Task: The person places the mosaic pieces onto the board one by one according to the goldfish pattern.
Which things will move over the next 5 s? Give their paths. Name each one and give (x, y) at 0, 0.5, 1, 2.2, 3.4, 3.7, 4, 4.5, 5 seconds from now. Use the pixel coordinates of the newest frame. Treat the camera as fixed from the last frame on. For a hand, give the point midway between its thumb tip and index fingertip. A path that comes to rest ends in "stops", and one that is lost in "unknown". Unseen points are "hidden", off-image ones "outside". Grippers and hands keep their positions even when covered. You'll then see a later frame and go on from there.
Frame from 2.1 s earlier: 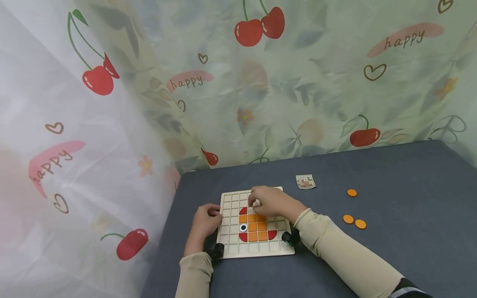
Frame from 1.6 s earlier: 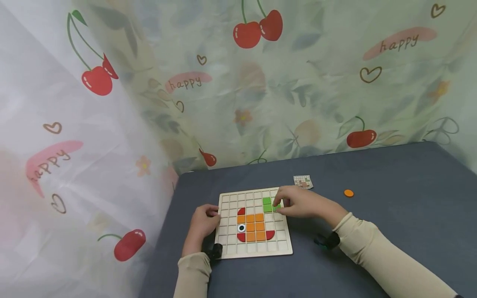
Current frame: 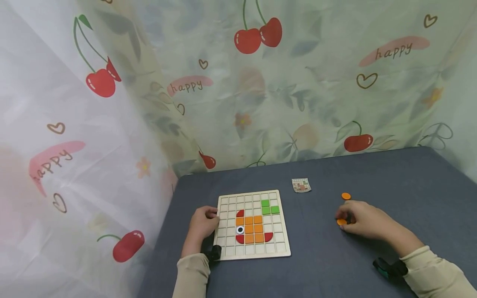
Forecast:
round orange mosaic piece: (341, 222) (318, 216) (268, 227) (231, 237) stops
right hand: (334, 222) (312, 216) (265, 225) (230, 237) (242, 228) (267, 221) (295, 218) (340, 217) (344, 227)

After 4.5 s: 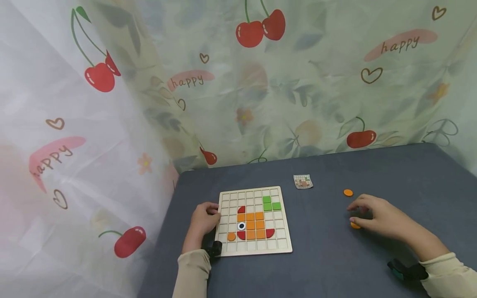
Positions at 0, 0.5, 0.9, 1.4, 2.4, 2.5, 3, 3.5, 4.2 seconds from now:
round orange mosaic piece: (356, 224) (356, 224) (354, 224) (335, 218) (268, 216) (261, 217) (234, 227) (225, 228) (224, 227)
right hand: (342, 215) (346, 224) (345, 224) (329, 218) (265, 216) (259, 218) (232, 226) (224, 228) (224, 227)

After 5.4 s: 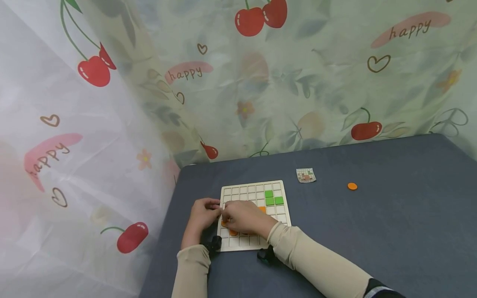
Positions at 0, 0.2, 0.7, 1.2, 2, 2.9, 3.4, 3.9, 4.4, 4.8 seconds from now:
round orange mosaic piece: (353, 186) (353, 186) (353, 186) (353, 186) (352, 186) (352, 187) (352, 188) (345, 184) (303, 183) (262, 194)
right hand: (226, 221) (227, 220) (264, 191) (328, 168) (347, 181) (349, 187) (346, 187) (339, 185) (299, 184) (259, 194)

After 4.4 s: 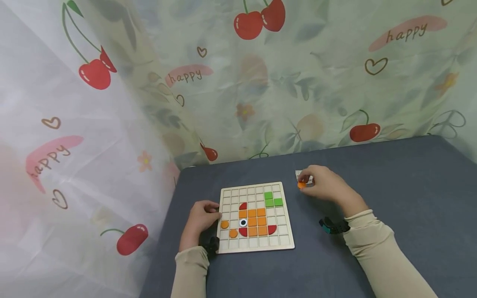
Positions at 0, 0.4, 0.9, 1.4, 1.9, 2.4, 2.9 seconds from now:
round orange mosaic piece: (302, 185) (261, 195) (233, 206) (226, 208) stops
right hand: (298, 186) (258, 195) (232, 205) (225, 207) (225, 206) (232, 205) (275, 197)

